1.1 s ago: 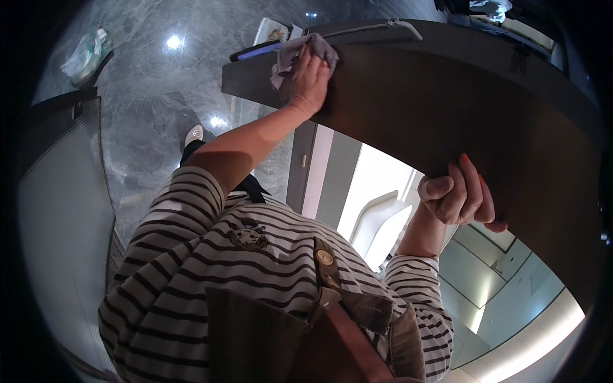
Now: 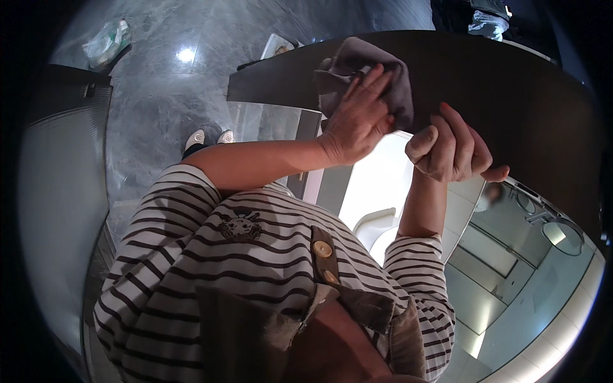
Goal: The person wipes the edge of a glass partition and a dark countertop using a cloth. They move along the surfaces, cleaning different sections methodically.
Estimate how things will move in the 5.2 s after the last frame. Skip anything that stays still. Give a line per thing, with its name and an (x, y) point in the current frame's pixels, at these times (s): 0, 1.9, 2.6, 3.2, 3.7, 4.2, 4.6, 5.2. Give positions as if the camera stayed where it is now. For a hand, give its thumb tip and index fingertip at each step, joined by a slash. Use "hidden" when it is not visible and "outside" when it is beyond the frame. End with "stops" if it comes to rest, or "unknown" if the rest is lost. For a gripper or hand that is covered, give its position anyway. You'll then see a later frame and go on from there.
gray-purple cleaning cloth: (364, 79) (301, 88) (285, 89) (313, 71) (277, 69) (269, 93) (305, 94) (266, 95)
left hand: (391, 119)/(386, 109) (327, 99)/(322, 90) (309, 92)/(305, 81) (341, 89)/(338, 76) (296, 70)/(291, 58) (282, 85)/(278, 79) (329, 113)/(327, 103) (281, 88)/(278, 83)
right hand: (428, 121)/(427, 118) (405, 115)/(410, 120) (403, 110)/(408, 111) (404, 112)/(409, 118) (409, 116)/(413, 120) (412, 115)/(413, 119) (413, 116)/(413, 119) (408, 114)/(412, 117)

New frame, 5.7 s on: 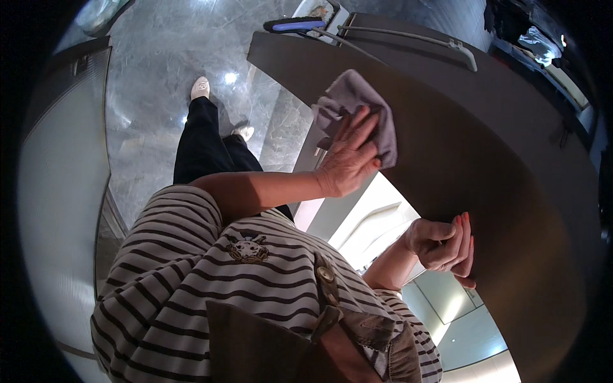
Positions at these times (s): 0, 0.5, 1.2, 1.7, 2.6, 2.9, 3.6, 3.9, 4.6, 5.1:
gray-purple cleaning cloth: (356, 113) (374, 96) (415, 137) (528, 224) (521, 212) (543, 249) (529, 190) (526, 170) (403, 100) (384, 98)
left hand: (377, 162)/(375, 148) (400, 145)/(402, 123) (416, 209)/(432, 177) (483, 277)/(506, 272) (478, 269)/(506, 265) (499, 303)/(527, 299) (500, 254)/(528, 245) (515, 238)/(537, 219) (429, 147)/(432, 121) (414, 126)/(410, 104)
right hand: (458, 228)/(458, 219) (453, 221)/(454, 211) (409, 262)/(421, 243) (479, 313)/(511, 324) (462, 321)/(512, 344) (469, 329)/(508, 349) (487, 302)/(523, 325) (491, 294)/(527, 316) (462, 204)/(498, 214) (482, 191)/(501, 190)

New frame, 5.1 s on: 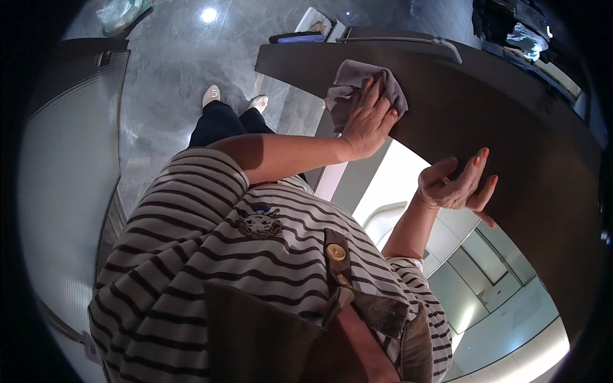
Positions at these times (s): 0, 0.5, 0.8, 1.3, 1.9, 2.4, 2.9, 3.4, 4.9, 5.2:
gray-purple cleaning cloth: (366, 91) (325, 101) (325, 104) (310, 91) (375, 95) (403, 111) (423, 121) (476, 171) (359, 104) (388, 116)
left hand: (395, 113)/(391, 95) (355, 100)/(348, 87) (352, 104)/(342, 87) (335, 82)/(329, 75) (405, 139)/(403, 118) (418, 163)/(428, 142) (434, 176)/(441, 150) (471, 203)/(490, 201) (386, 128)/(387, 113) (406, 152)/(415, 135)
right hand: (459, 158)/(476, 152) (448, 200)/(462, 190) (449, 207)/(464, 198) (448, 208)/(461, 197) (432, 204)/(453, 185) (417, 193)/(437, 163) (451, 230)/(479, 223) (471, 249)/(505, 260) (474, 198)/(486, 184) (473, 196)/(488, 178)

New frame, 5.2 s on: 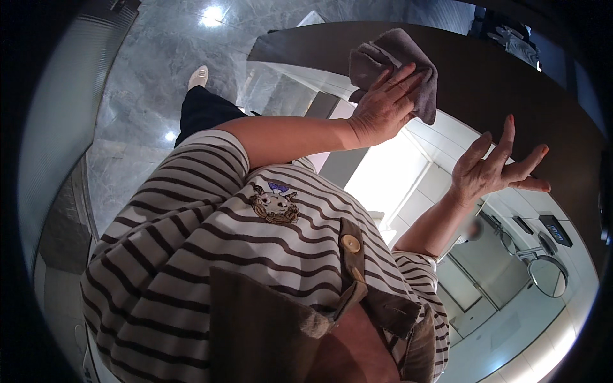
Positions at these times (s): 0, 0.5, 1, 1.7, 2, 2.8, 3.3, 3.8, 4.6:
gray-purple cleaning cloth: (395, 73) (406, 76) (391, 70) (367, 64) (404, 76) (371, 63) (382, 69) (404, 75) (394, 71)
left hand: (409, 113)/(421, 90) (415, 120)/(422, 105) (406, 110)/(419, 87) (391, 96)/(396, 75) (413, 118)/(420, 102) (395, 103)/(403, 78) (400, 111)/(408, 93) (413, 117)/(424, 99) (400, 113)/(412, 97)

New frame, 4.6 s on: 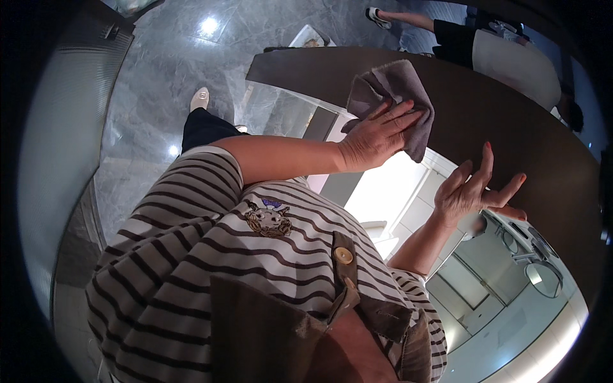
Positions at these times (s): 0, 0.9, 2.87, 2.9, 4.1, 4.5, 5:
gray-purple cleaning cloth: (393, 103) (401, 88) (348, 100) (352, 102) (466, 114) (436, 140) (432, 143)
left hand: (399, 143)/(410, 128) (424, 128)/(416, 117) (369, 110)/(369, 92) (374, 115)/(374, 98) (448, 136)/(462, 129) (429, 158)/(439, 126) (420, 173)/(421, 135)
right hand: (473, 159)/(483, 144) (470, 163)/(481, 144) (463, 153)/(476, 136) (463, 153)/(477, 136) (390, 190)/(421, 187) (395, 182)/(419, 171) (392, 157)/(427, 141)

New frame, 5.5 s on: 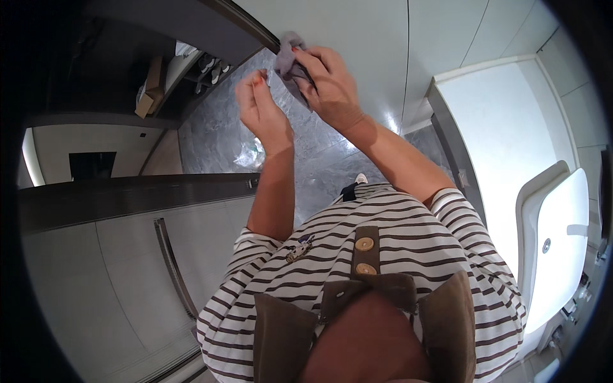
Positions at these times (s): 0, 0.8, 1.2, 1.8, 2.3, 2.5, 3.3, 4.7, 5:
gray-purple cleaning cloth: (292, 65) (318, 83) (321, 79) (356, 113) (347, 111) (360, 125) (351, 113) (349, 112) (353, 120)
left hand: (255, 79)/(266, 70) (276, 41)/(265, 41) (278, 32)/(265, 32) (284, 34)/(266, 30) (283, 34)/(266, 30) (283, 33)/(267, 29) stops
right hand: (302, 79)/(298, 54) (328, 94)/(324, 79) (326, 95)/(328, 79) (363, 110)/(360, 101) (354, 117)/(353, 103) (363, 118)/(361, 107) (358, 121)/(354, 110) (354, 117)/(353, 110) (359, 122)/(356, 114)

